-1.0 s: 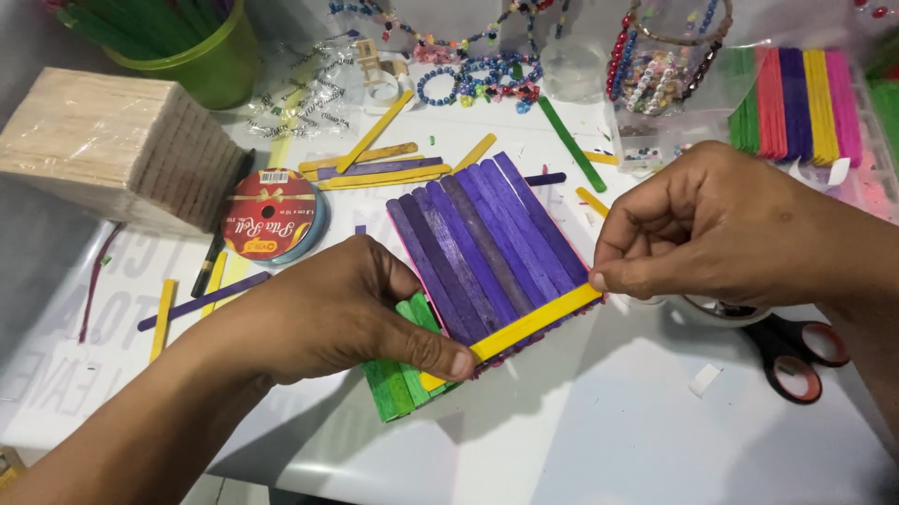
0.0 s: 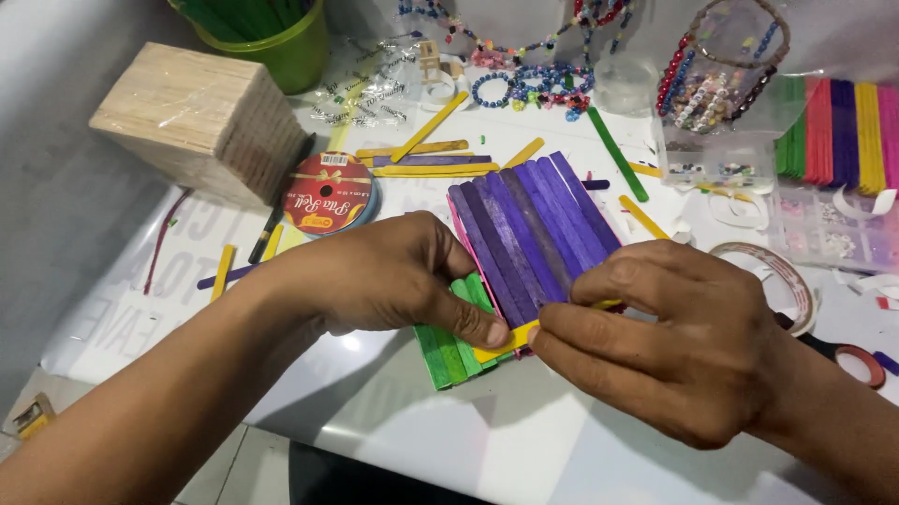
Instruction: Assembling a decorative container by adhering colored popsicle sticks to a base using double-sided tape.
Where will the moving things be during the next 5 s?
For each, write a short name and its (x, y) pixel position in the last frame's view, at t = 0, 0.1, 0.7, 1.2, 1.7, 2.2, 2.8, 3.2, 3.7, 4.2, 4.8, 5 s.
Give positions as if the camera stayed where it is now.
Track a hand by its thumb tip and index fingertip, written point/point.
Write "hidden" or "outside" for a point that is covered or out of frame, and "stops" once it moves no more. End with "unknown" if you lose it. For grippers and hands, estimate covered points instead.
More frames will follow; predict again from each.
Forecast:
purple, pink and green popsicle stick container: (527, 260) (526, 260) (523, 259) (525, 257) (521, 257) (522, 254) (545, 251) (548, 253) (550, 252) (549, 254) (549, 248) (554, 245)
yellow popsicle stick: (537, 331) (535, 331) (522, 344) (525, 343) (521, 339) (529, 332) (585, 301) (587, 301) (579, 308) (571, 311) stops
left hand: (501, 344)/(530, 327) (501, 349)/(539, 321) (507, 354)/(530, 331) (511, 343)/(543, 320) (507, 344)/(538, 325) (509, 349)/(528, 329) (529, 340)/(544, 314) (470, 345)/(499, 329) (463, 365)/(512, 326) (456, 352)/(517, 318) (464, 338)/(518, 311) (478, 337)/(517, 311)
right hand: (575, 359)/(544, 342) (565, 352)/(540, 336) (530, 358)/(540, 345) (530, 353)/(536, 346) (524, 351)/(537, 342) (532, 344)/(538, 336) (560, 316)/(564, 321) (562, 339)/(557, 327) (633, 305)/(668, 238) (624, 309)/(630, 281) (646, 288)/(645, 279) (652, 286)/(649, 274)

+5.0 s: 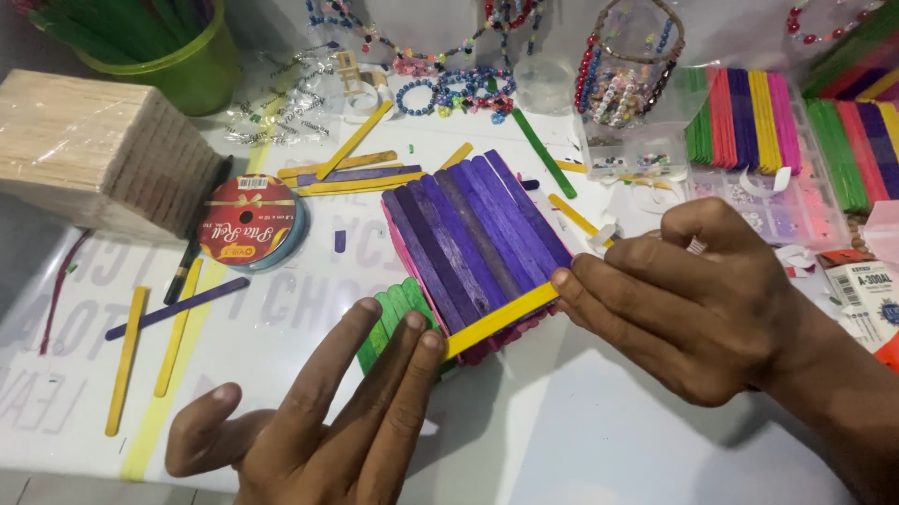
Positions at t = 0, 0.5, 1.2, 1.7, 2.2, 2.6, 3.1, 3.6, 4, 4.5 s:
purple, pink and green popsicle stick container: (468, 262) (469, 268) (480, 268) (460, 262) (462, 257) (449, 256) (441, 255) (434, 264) stops
yellow popsicle stick: (490, 324) (515, 321) (531, 322) (496, 309) (521, 298) (452, 319) (417, 327) (404, 342) stops
left hand: (393, 372)/(437, 335) (494, 358)/(505, 310) (481, 339)/(503, 301) (465, 317)/(486, 305) (490, 328)/(507, 301) (502, 321)/(521, 303) (544, 310)/(548, 279) (522, 327)/(523, 293) (536, 323)/(536, 290) (532, 316)/(536, 288)
right hand: (569, 293)/(567, 281) (556, 306)/(567, 303) (541, 318)/(560, 329) (543, 333)/(579, 256) (535, 303)/(572, 260) (533, 317)/(551, 269) (545, 293)/(554, 281) (529, 309)/(548, 297) (536, 303)/(549, 304) (539, 305)/(551, 289)

